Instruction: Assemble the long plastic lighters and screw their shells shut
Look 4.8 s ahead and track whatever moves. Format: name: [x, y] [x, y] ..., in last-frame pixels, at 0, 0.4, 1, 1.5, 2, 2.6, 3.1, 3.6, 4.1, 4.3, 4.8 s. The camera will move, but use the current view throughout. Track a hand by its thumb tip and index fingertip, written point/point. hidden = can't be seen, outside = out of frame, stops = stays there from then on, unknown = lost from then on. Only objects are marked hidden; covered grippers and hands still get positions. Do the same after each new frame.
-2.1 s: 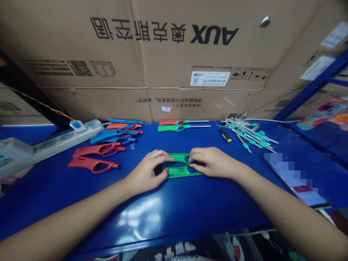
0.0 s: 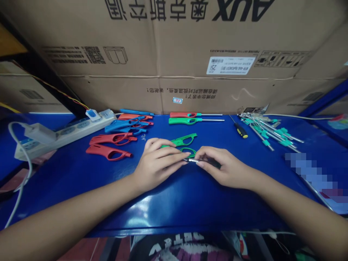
metal lighter tube with igniter wires: [194, 160] [194, 163] [196, 170] [207, 158] [209, 149] [213, 152] [209, 158] [205, 155] [205, 154] [204, 156] [207, 152]
left hand: [183, 162]/[188, 156] [186, 166]/[189, 163] [189, 173]/[192, 172] [188, 165]/[188, 144] [185, 154]/[187, 154] [188, 161]/[191, 166] [185, 158]/[186, 155] [179, 153]/[182, 153] [178, 154]/[181, 154] [176, 153]/[180, 156] [178, 161]/[181, 159]
right hand: [198, 164]/[197, 164] [199, 167]/[195, 166] [195, 174]/[196, 172] [201, 160]/[212, 165] [206, 151]/[212, 155] [208, 155]/[212, 154] [205, 161]/[212, 160] [199, 158]/[204, 157] [200, 157]/[204, 155] [198, 160]/[203, 159] [201, 155]/[205, 154]

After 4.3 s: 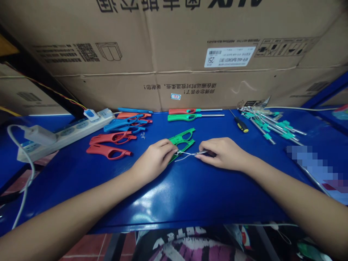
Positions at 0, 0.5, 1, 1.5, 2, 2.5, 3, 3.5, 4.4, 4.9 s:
metal lighter tube with igniter wires: [203, 152] [206, 148] [207, 147] [204, 150] [206, 149] [210, 149] [212, 154] [205, 154] [205, 150] [205, 149]
left hand: [176, 150]/[179, 153] [178, 158]/[181, 155] [181, 159]/[181, 157] [176, 153]/[176, 152] [179, 155]/[179, 151] [186, 155]/[189, 166] [188, 164]/[185, 170] [182, 152]/[179, 156] [185, 164]/[186, 161] [185, 160]/[185, 158]
right hand: [197, 156]/[203, 155] [201, 151]/[205, 150] [200, 150]/[206, 150] [201, 153]/[204, 152] [200, 156]/[206, 153] [205, 151]/[210, 152] [207, 158]/[210, 154] [200, 158]/[204, 155] [202, 153]/[203, 150] [203, 152]/[202, 149]

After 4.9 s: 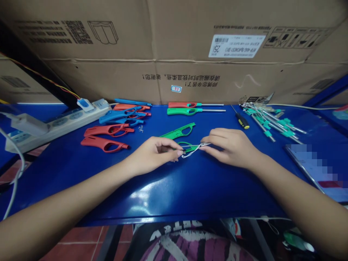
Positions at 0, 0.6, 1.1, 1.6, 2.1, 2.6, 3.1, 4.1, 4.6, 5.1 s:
green lighter shell half (base): [183, 148] [177, 151] [176, 151] [176, 151] [178, 151] [180, 151] [180, 151] stops
metal lighter tube with igniter wires: [206, 144] [201, 146] [201, 149] [199, 147] [200, 148] [202, 148] [200, 150] [203, 151] stops
left hand: [185, 155]/[185, 153] [176, 143]/[178, 144] [176, 145]/[178, 143] [177, 147]/[179, 147] [176, 149]/[180, 148] [179, 151]/[183, 147] [179, 150]/[182, 148] [177, 150]/[181, 149] [176, 154]/[179, 153] [177, 158]/[180, 152]
right hand: [203, 147]/[202, 144] [201, 148]/[199, 147] [202, 152]/[198, 151] [201, 150]/[198, 149] [202, 149]/[198, 149] [206, 149]/[202, 151] [205, 150]/[206, 154] [201, 153]/[198, 151] [195, 158]/[193, 158] [197, 154]/[194, 152]

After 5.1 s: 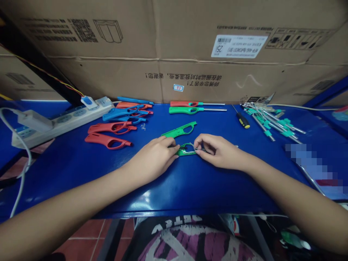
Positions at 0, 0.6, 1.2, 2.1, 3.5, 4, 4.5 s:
green lighter shell half (base): [181, 151] [185, 151] [186, 151] [187, 151] [187, 150] stops
metal lighter tube with igniter wires: [207, 150] [209, 149] [209, 149] [208, 150] [216, 149] [223, 152] [224, 152]
left hand: [179, 155]/[181, 150] [183, 158]/[185, 153] [181, 157]/[192, 155] [181, 158]/[189, 156] [182, 158]/[190, 155] [182, 156]/[190, 153] [184, 157]/[192, 153]
right hand: [198, 152]/[196, 150] [198, 151]/[195, 152] [200, 151]/[197, 153] [200, 151]/[198, 155] [214, 129]/[209, 128] [254, 115]/[253, 112] [251, 114]/[253, 113]

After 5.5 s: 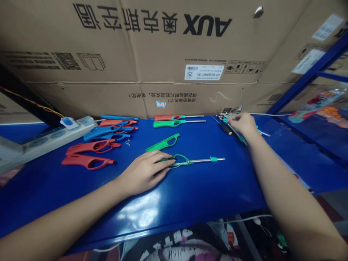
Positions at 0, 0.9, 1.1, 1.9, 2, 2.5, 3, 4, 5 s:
green lighter shell half (base): [173, 162] [167, 165] [166, 166] [164, 168] [164, 168] [164, 167] [164, 166] [166, 164] [167, 163]
metal lighter tube with igniter wires: [204, 160] [196, 160] [192, 159] [193, 158] [193, 159] hidden hidden hidden hidden
small teal plastic trigger: hidden [183, 150] [177, 161] [173, 163] [173, 164] [172, 166] [171, 166] [170, 164] [172, 162]
left hand: [168, 169]/[177, 163] [168, 169]/[173, 162] [167, 171]/[171, 163] [167, 172]/[171, 164] [167, 172]/[171, 161] [171, 168]/[173, 162] [169, 167]/[172, 164] [166, 171]/[170, 171] [168, 170]/[171, 169]
right hand: [229, 121]/[229, 122] [188, 151]/[190, 153] [184, 161]/[184, 163] [179, 165]/[180, 167] [180, 166]/[180, 169] [178, 169]/[180, 165] [183, 172]/[180, 169] [181, 170]/[181, 171] [185, 165]/[183, 168]

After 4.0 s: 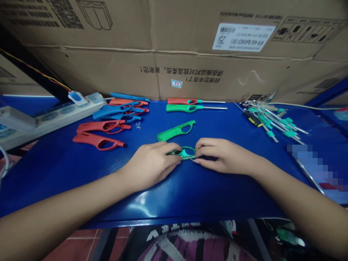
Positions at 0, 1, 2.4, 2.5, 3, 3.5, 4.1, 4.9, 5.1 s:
metal lighter tube with igniter wires: hidden hidden [220, 150] [221, 151] [222, 152] [224, 153] [216, 153] [207, 154] [208, 153]
clear plastic gas tank: hidden hidden hidden hidden hidden [236, 105] [180, 145] [179, 147] [180, 149]
left hand: [180, 161]/[183, 161] [182, 161]/[184, 159] [175, 161]/[178, 159] [175, 162]/[177, 160] [172, 159]/[180, 156] [184, 158]/[190, 137] [183, 139]/[183, 141] [186, 145]/[178, 155] [186, 147]/[179, 158]
right hand: [197, 162]/[197, 163] [202, 157]/[199, 160] [267, 116]/[266, 112] [268, 113]/[269, 108] [265, 112]/[268, 108] [227, 111]/[233, 112] [191, 158]/[188, 154] [193, 145]/[195, 145] [193, 148]/[194, 148]

